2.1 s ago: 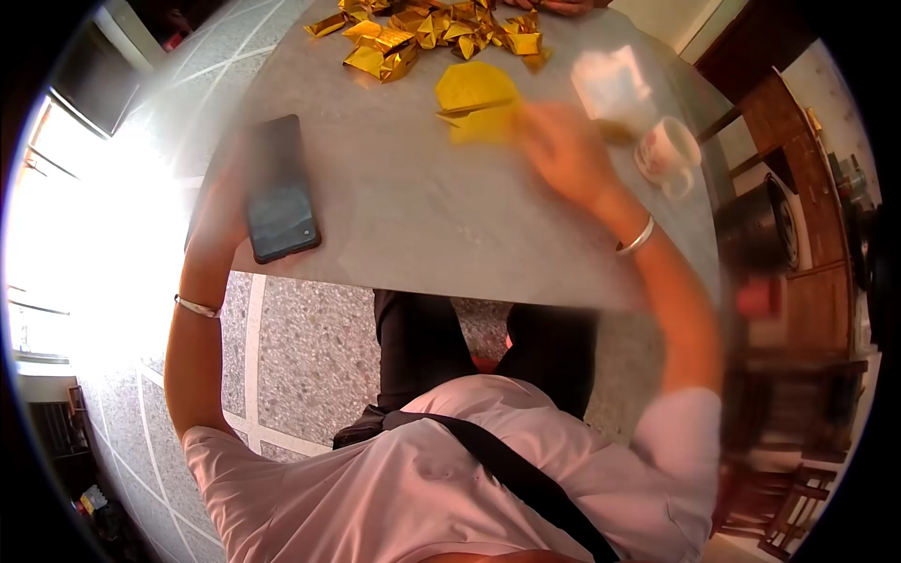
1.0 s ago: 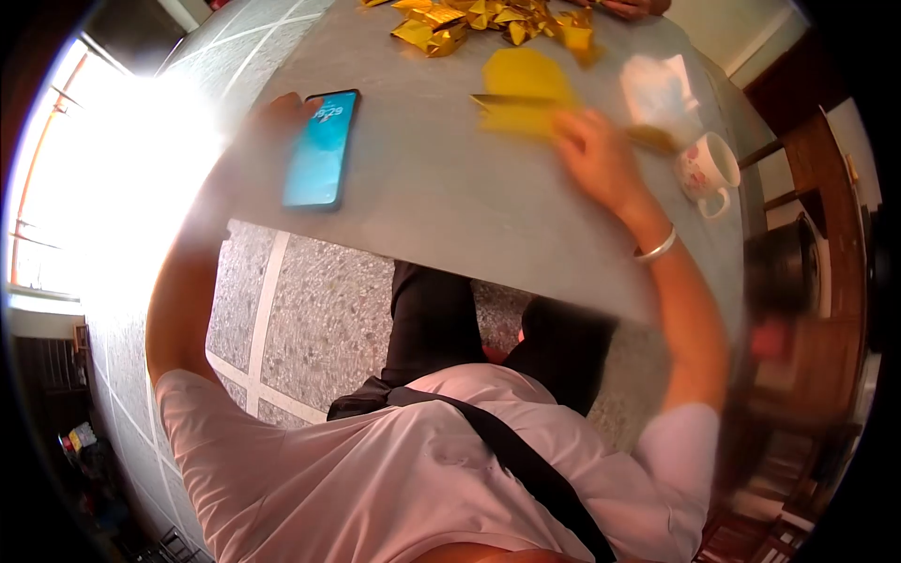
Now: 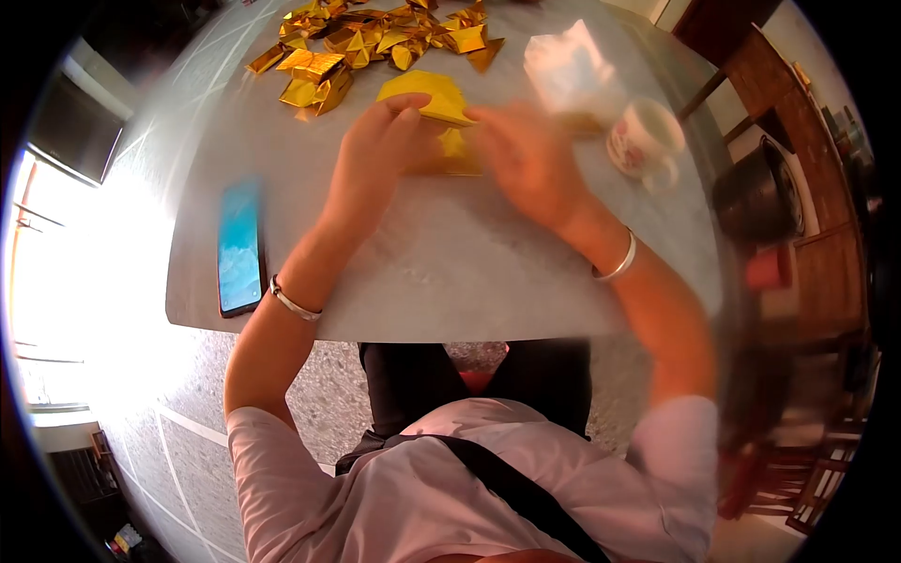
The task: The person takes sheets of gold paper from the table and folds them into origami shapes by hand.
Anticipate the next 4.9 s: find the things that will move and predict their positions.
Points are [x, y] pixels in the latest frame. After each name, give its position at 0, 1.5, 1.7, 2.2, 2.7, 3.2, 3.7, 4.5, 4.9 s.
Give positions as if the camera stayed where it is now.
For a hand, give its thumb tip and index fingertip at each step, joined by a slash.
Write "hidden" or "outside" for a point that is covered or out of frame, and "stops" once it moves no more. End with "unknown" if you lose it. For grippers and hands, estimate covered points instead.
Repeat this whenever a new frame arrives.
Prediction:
gold paper sheet: [439, 113] [429, 117] [432, 110] [442, 100] [443, 104] [437, 112] [441, 122] [440, 174] [425, 156]
left hand: [405, 111]/[424, 103] [407, 137]/[417, 105] [404, 134]/[412, 108] [394, 126]/[419, 125] [359, 112]/[388, 117] [351, 112]/[383, 110] [352, 132]/[386, 127] [355, 179]/[378, 179] [347, 157]/[371, 151]
right hand: [472, 138]/[475, 118] [456, 144]/[469, 112] [455, 141]/[467, 103] [504, 114]/[509, 108] [515, 113]/[510, 91] [532, 86]/[512, 102] [534, 95]/[512, 110] [508, 149]/[490, 152] [507, 124]/[475, 131]

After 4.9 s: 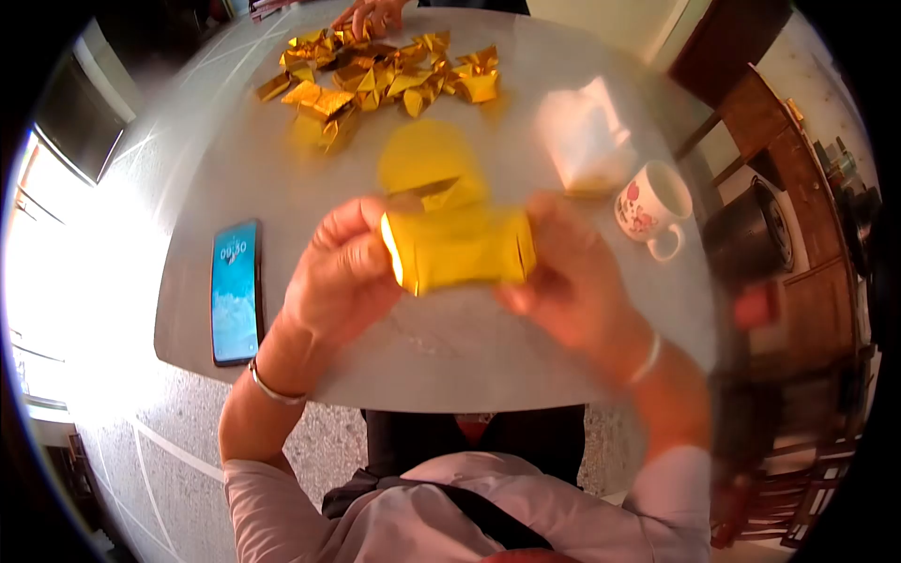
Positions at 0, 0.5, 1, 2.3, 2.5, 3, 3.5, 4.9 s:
gold paper sheet: [459, 248] [362, 139] stops
gold paper sheet: hidden [423, 210] [423, 206] [463, 207] [465, 190] [467, 181] [456, 183] [476, 201]
left hand: [371, 239]/[396, 231] [348, 154]/[349, 149] [355, 163]/[351, 151] [428, 212]/[433, 215] [417, 199]/[432, 191] [427, 204]/[435, 172] [424, 207]/[433, 170] [437, 222]/[451, 191]
right hand: [544, 213]/[508, 216] [497, 208]/[480, 203] [490, 214]/[476, 210] [508, 198]/[499, 181] [517, 186]/[510, 178] [520, 189]/[508, 171] [498, 207]/[503, 174] [479, 221]/[500, 181]

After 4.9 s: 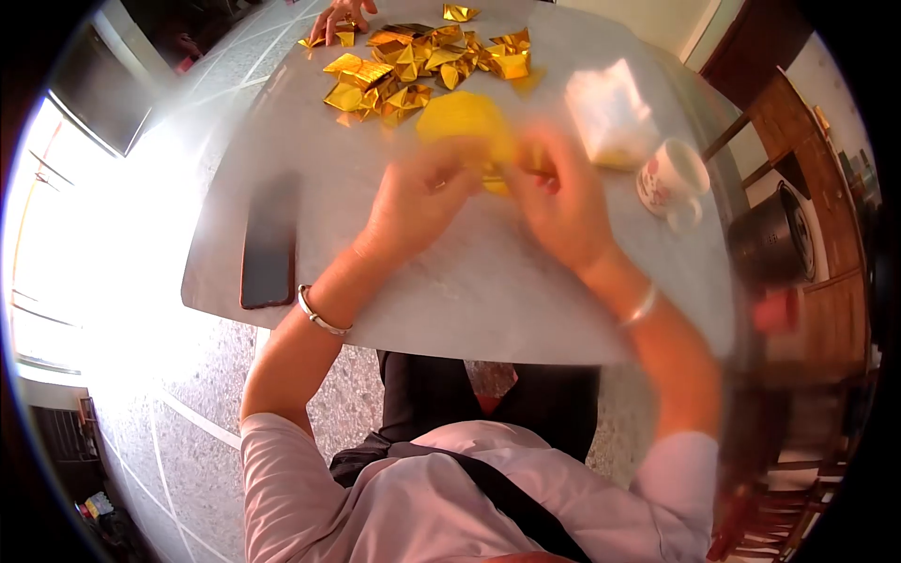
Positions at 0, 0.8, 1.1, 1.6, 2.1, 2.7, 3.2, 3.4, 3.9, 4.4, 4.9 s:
gold paper sheet: [504, 156] [488, 130] [483, 133] [497, 142] [502, 147] [511, 156] [503, 172] [503, 178] [492, 188] [486, 143] [419, 106]
left hand: [468, 173]/[482, 147] [430, 134]/[451, 120] [419, 132]/[439, 125] [426, 138]/[438, 119] [428, 142]/[443, 122] [440, 149]/[467, 147] [430, 159]/[449, 171] [419, 172]/[444, 173] [402, 185]/[421, 202] [450, 186]/[458, 175] [436, 154]/[422, 125]
right hand: [506, 173]/[526, 139] [547, 155]/[542, 129] [546, 163]/[537, 133] [566, 127]/[547, 136] [574, 128]/[552, 131] [580, 125]/[566, 138] [576, 143]/[559, 161] [569, 160]/[553, 175] [579, 178]/[554, 191] [551, 144]/[532, 141] [523, 169]/[518, 151]

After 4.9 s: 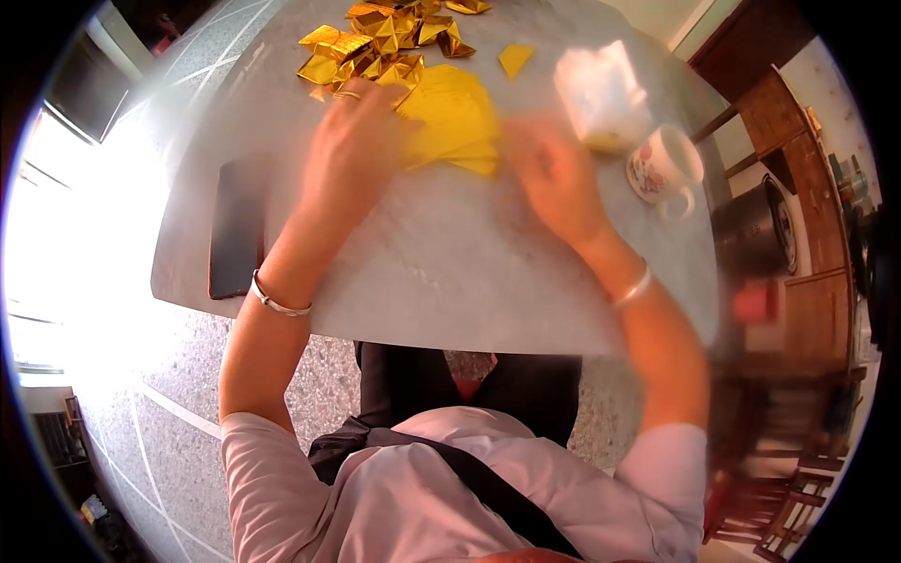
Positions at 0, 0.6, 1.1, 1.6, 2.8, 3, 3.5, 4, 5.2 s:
gold paper sheet: hidden [473, 134] [476, 132] [471, 136] [461, 118] [470, 109] [474, 121] [484, 123] [499, 187]
left hand: [416, 129]/[401, 98] [436, 156]/[434, 137] [434, 136]/[437, 127] [446, 142]/[450, 114] [426, 133]/[437, 111] [420, 113]/[441, 108] [406, 108]/[425, 101] [414, 117]/[429, 97] [385, 165]/[412, 198]
right hand: [511, 147]/[506, 127] [519, 132]/[517, 120] [527, 124]/[507, 131] [492, 155]/[500, 143] [512, 157]/[508, 130] [523, 148]/[520, 124] [534, 135]/[536, 96] [558, 109]/[539, 118] [589, 179]/[567, 191]

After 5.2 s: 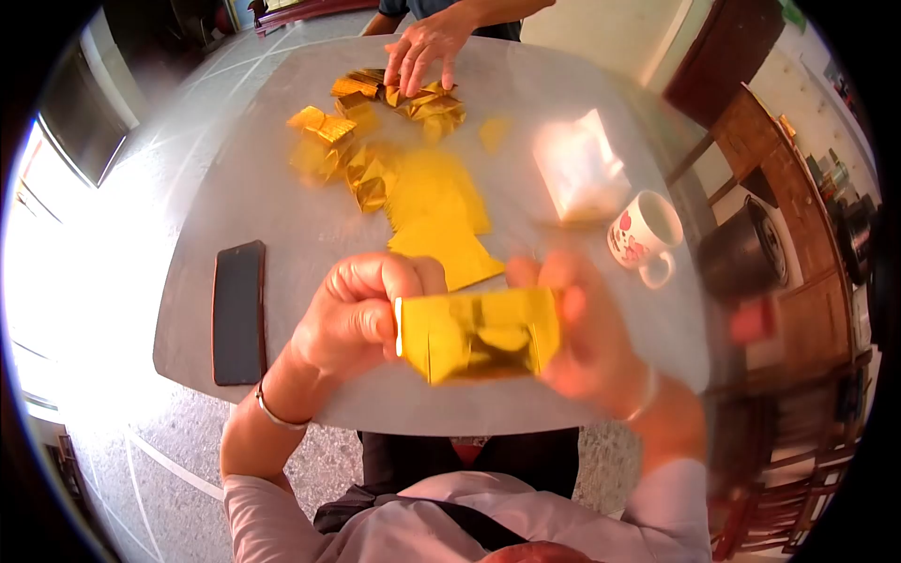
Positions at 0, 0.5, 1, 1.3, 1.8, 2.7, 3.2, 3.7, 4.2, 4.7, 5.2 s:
gold paper sheet: [479, 335] [471, 307] [470, 349] [472, 234] [369, 160] [372, 174] stops
gold paper sheet: hidden hidden hidden hidden [447, 252] [473, 270] [471, 369] [493, 240] [493, 237] [475, 229] [466, 230]
left hand: [378, 313]/[404, 330] [377, 293]/[406, 301] [371, 314]/[402, 328] [436, 286]/[445, 274] [368, 204]/[364, 195] [388, 270]/[409, 280] [363, 347]/[389, 343] [431, 288]/[445, 274] [426, 291]/[444, 269] [447, 269]/[433, 242] [424, 244]/[411, 255]
right hand: [562, 304]/[543, 313] [557, 274]/[539, 287] [570, 314]/[538, 321] [550, 196]/[525, 191] [509, 225]/[496, 222] [550, 255]/[530, 259] [571, 324]/[535, 329] [540, 202]/[513, 206] [552, 197]/[523, 199] [526, 219]/[530, 211] [511, 240]/[517, 241]

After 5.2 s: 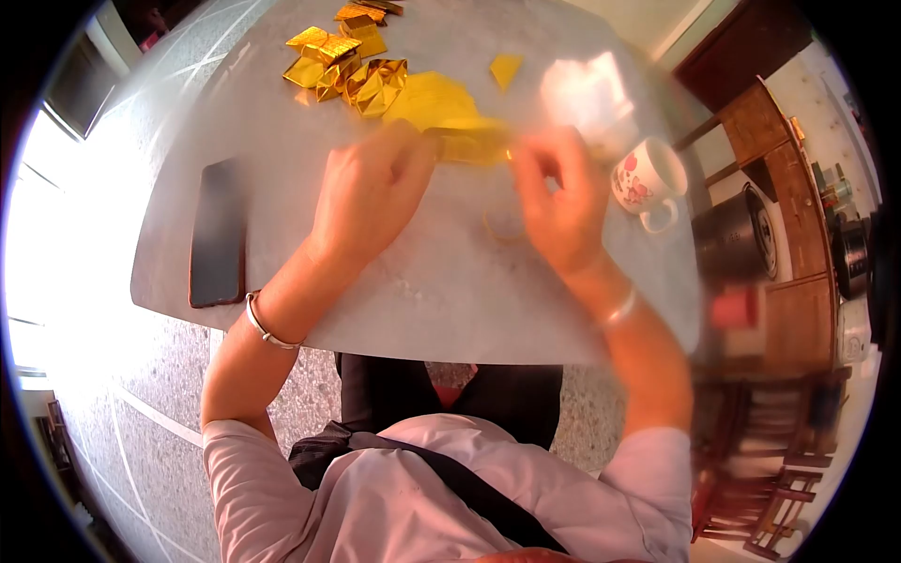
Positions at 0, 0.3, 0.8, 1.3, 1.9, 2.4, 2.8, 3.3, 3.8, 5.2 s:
gold paper sheet: [469, 145] [469, 145] [471, 144] [473, 143] [465, 120] [464, 23] [391, 3] stops
gold paper sheet: hidden hidden hidden hidden hidden [432, 139] [420, 120] [425, 138] [437, 123] [436, 112]
left hand: [425, 149]/[410, 161] [421, 145]/[413, 151] [429, 147]/[420, 152] [432, 152]/[417, 162] [412, 138]/[409, 126] [375, 105]/[377, 110] [394, 132]/[384, 121] [401, 152]/[397, 138] [407, 121]/[410, 115] [404, 133]/[404, 114]
right hand: [519, 151]/[526, 151] [518, 151]/[526, 154] [513, 150]/[521, 153] [513, 150]/[522, 152] [521, 146]/[532, 153] [489, 54]/[496, 86] [452, 131]/[469, 126] [455, 147]/[462, 138] [464, 130]/[465, 123] [471, 134]/[476, 122]

